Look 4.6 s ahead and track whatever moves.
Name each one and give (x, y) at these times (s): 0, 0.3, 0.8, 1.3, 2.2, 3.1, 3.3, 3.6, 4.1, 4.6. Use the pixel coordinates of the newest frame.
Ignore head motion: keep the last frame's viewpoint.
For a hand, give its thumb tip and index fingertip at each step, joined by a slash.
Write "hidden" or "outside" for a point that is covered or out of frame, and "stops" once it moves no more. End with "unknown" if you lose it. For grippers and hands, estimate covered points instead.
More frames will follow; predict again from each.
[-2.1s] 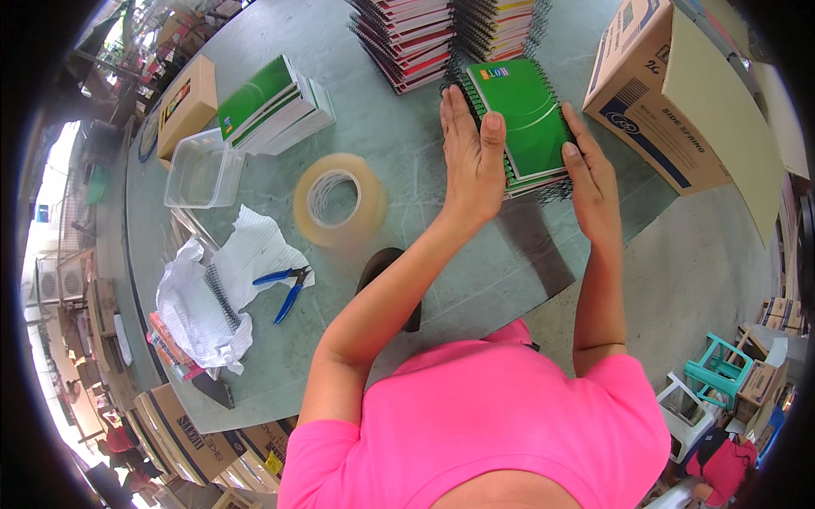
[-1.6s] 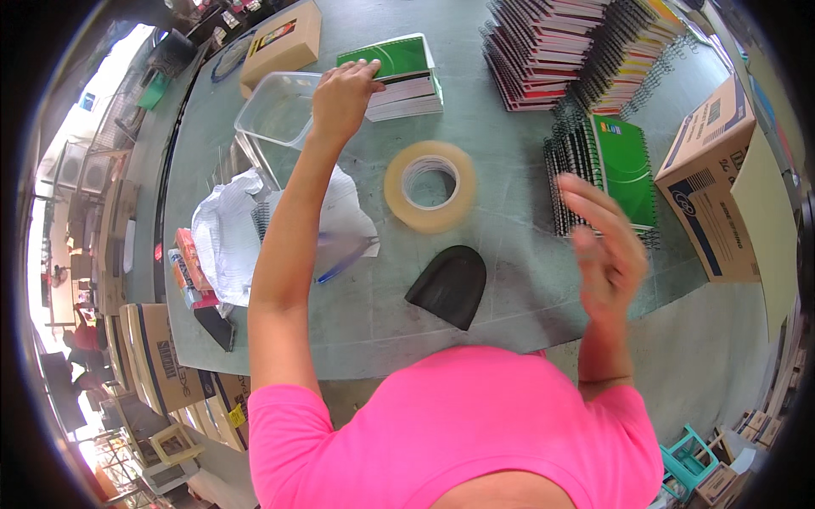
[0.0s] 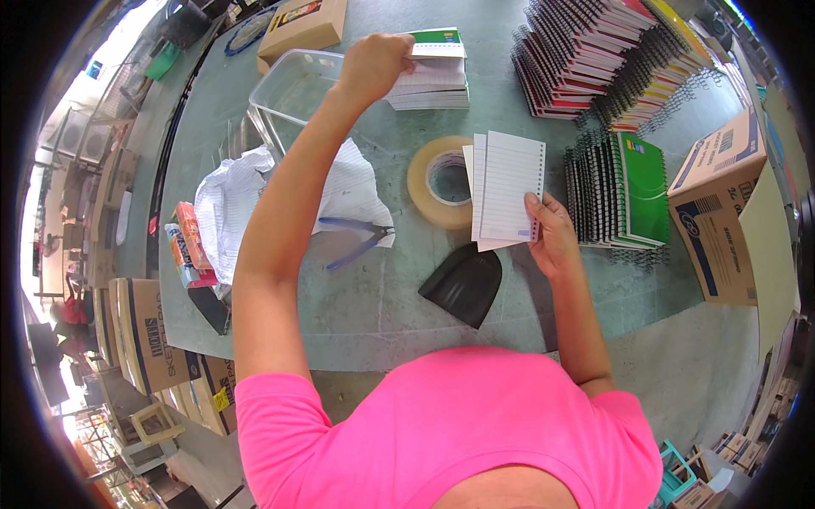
bundle of lined notebook pages: (508, 188) (502, 192) (505, 189) (482, 219) stops
single lined sheet: (427, 79) (415, 89) (393, 141) stops
green front cover with logo: (434, 48) (436, 45) (427, 54) (422, 55) (437, 115) (478, 169) (503, 151) (520, 149) (532, 169) (500, 203)
green back cover with barcode: (434, 46) (436, 42) (427, 51) (422, 52) (437, 115) (488, 144) (396, 94) (350, 33) (401, 55) (401, 55)
left hand: (407, 61)/(403, 52) (408, 49)/(415, 43) (394, 132)/(426, 58) (405, 86)/(423, 57) (412, 115)/(406, 114) (456, 169)/(456, 155) (375, 118)/(375, 105) (345, 50)/(348, 37) (475, 134)/(480, 114) (484, 186)/(497, 152)
right hand: (531, 195)/(515, 190) (521, 195)/(507, 191) (524, 193)/(510, 187) (471, 145)/(478, 115) (496, 139)/(496, 130) (495, 167)/(485, 155) (522, 172)/(517, 154) (537, 174)/(535, 156) (545, 197)/(547, 177) (512, 230)/(507, 227)

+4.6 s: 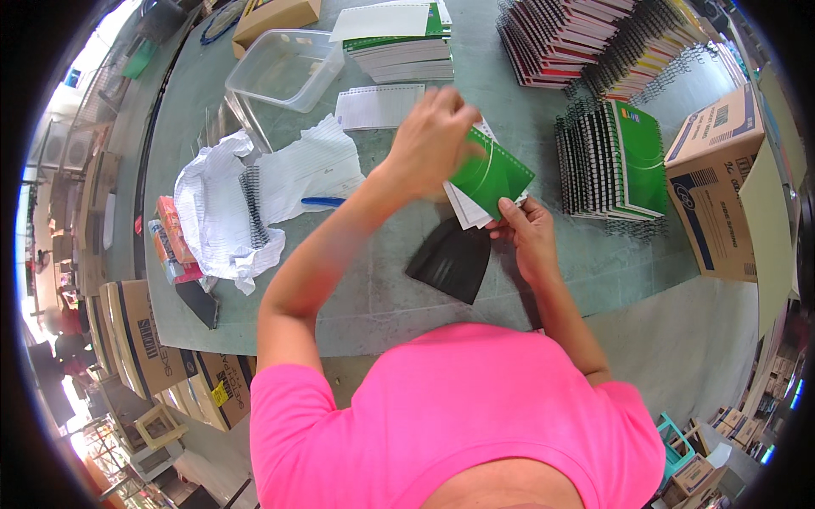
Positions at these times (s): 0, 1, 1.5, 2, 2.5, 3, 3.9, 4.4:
bundle of lined notebook pages: (471, 193) (444, 140) (477, 154) (487, 148) (492, 170) (491, 176) (502, 182) (481, 189)
green front cover with logo: (489, 173) (450, 160) (494, 167) (510, 197) (387, 99) (383, 102) (376, 108) (376, 108)
green back cover with barcode: (381, 22) (381, 22) (381, 22) (381, 22) (381, 22) (381, 22) (462, 90) (487, 150)
left hand: (472, 156)/(484, 120) (411, 157)/(405, 135) (476, 216)/(479, 193) (490, 231)/(502, 207) (340, 106)/(358, 97) (383, 97)/(363, 84) (440, 50)/(430, 34) (463, 196)/(473, 162)
right hand: (503, 201)/(497, 198) (475, 158)/(481, 135) (546, 141)/(500, 139) (545, 146)/(501, 143) (518, 164)/(506, 155) (513, 169)/(500, 160) (534, 164)/(506, 160) (506, 167)/(505, 146)

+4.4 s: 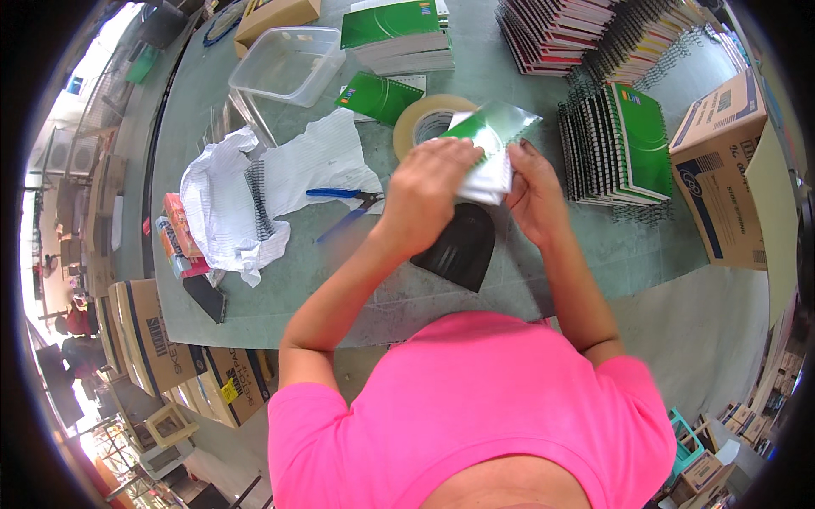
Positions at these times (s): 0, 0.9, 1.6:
bundle of lined notebook pages: (484, 172) (458, 136) (446, 145)
green back cover with barcode: (489, 135) (456, 144) (447, 153)
left hand: (467, 181)/(475, 146) (446, 157)/(440, 132) (432, 166)/(420, 138)
right hand: (508, 151)/(508, 132) (499, 134)/(519, 93) (458, 154)/(470, 128)

